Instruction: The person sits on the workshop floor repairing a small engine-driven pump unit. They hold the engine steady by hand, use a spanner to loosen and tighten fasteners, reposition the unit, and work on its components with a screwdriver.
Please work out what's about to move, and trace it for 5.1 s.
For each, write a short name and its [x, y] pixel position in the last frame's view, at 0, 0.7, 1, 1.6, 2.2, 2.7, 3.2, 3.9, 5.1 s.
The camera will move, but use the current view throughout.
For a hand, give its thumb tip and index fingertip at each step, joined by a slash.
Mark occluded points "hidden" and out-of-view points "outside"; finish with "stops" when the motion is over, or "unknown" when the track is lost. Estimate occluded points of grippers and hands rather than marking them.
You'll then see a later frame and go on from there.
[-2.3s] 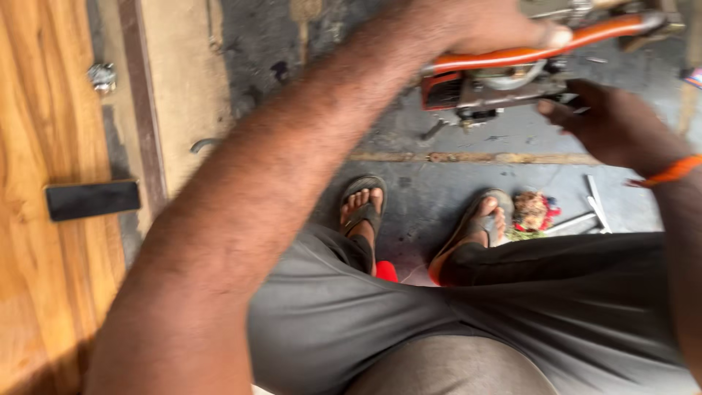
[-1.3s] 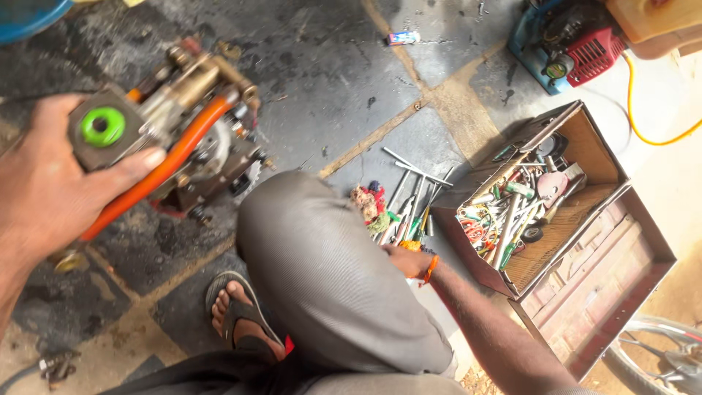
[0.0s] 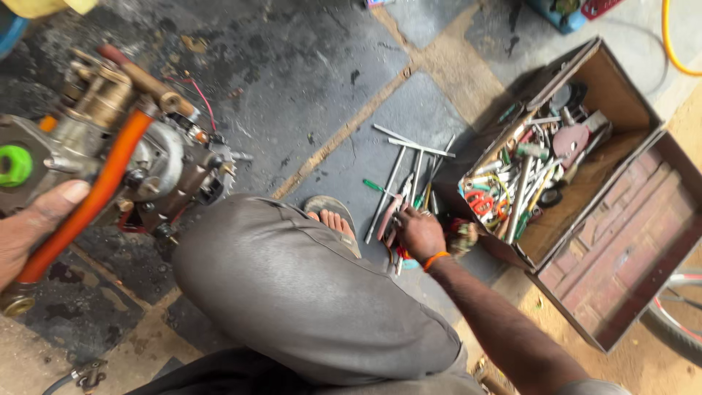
engine pump unit with green cap and orange hose: [115, 159] [131, 154] [113, 163] [113, 175] [113, 164] [113, 167] [110, 170] [115, 177] [116, 168]
left hand: [92, 193]/[78, 172] [102, 180]/[16, 136] [108, 180]/[37, 132] [106, 174]/[60, 144] [110, 173]/outside [111, 182]/[20, 128] [101, 189]/[14, 133] [115, 190]/[12, 141] [112, 174]/[17, 131]
right hand: [399, 228]/[400, 216] [400, 182]/[401, 180] [411, 55]/[410, 69] [200, 164]/[196, 152] [191, 133]/[174, 129] [217, 128]/[196, 120] [209, 147]/[189, 132] [205, 161]/[185, 132] [203, 144]/[175, 127]

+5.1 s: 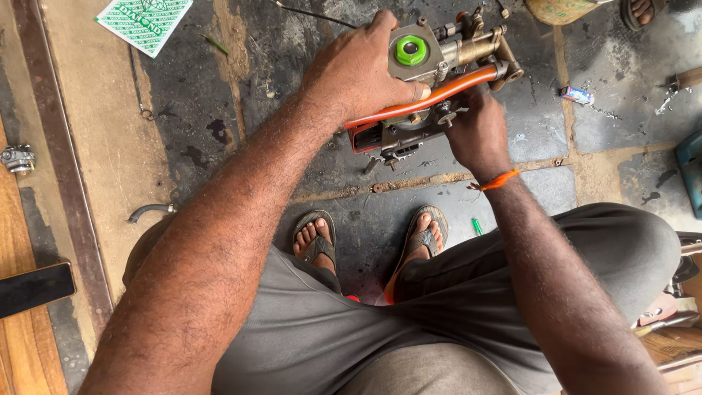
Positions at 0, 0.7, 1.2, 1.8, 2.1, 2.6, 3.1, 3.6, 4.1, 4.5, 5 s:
engine pump unit with green cap and orange hose: [422, 93] [424, 90] [424, 90] [423, 91] [424, 88] [422, 85] [421, 86] [418, 93] [409, 87] stops
small metal bolt: hidden hidden hidden hidden hidden hidden hidden [490, 101] outside outside outside
left hand: [421, 95]/[389, 30] [419, 94]/[388, 31] [419, 94]/[388, 34] [417, 94]/[389, 33] [418, 94]/[389, 34] [418, 93]/[387, 32] [418, 93]/[385, 32] [442, 63]/[381, 24] [445, 52]/[402, 20] outside outside
right hand: [454, 116]/[449, 92] [453, 116]/[448, 90] [458, 116]/[449, 92] [458, 110]/[451, 90] [450, 111]/[449, 90] [450, 111]/[448, 87] [445, 106]/[450, 85] [503, 103]/[492, 88] outside [421, 4]/outside [403, 0]/outside

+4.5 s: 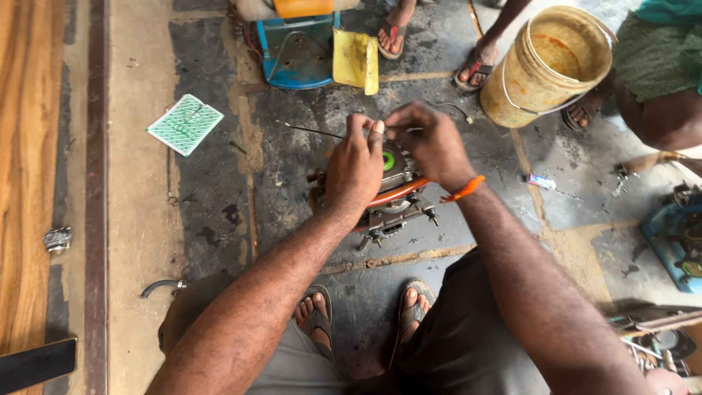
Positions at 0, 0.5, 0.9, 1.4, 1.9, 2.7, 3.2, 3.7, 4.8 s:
small metal bolt: [385, 131] [369, 131] [371, 133] [371, 140] [345, 121] hidden hidden hidden hidden
left hand: [379, 127]/[369, 129] [372, 128]/[364, 129] [371, 130]/[364, 131] [368, 132]/[362, 133] [350, 128]/[342, 124] [371, 212]/[370, 204] [374, 203]/[371, 198] [379, 206]/[370, 203] [377, 210]/[367, 201]
right hand: [392, 136]/[392, 125] [379, 134]/[382, 125] [376, 135]/[383, 129] [375, 188]/[373, 143] [384, 201]/[377, 146] [381, 208]/[376, 158] [380, 200]/[393, 170] [379, 205]/[384, 142] [378, 203]/[381, 150]

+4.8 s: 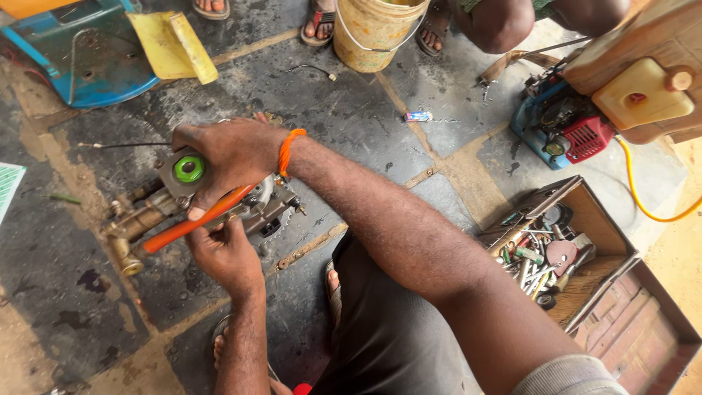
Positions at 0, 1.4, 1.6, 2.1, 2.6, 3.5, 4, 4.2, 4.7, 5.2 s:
right hand: [197, 221]/[186, 154] [202, 216]/[185, 151] [201, 217]/[183, 152] [199, 218]/[184, 152] [200, 215]/[181, 150] [196, 218]/[187, 150] [186, 209]/[188, 140] [185, 211]/[182, 140] [185, 208]/[185, 139] [184, 214]/[185, 143]

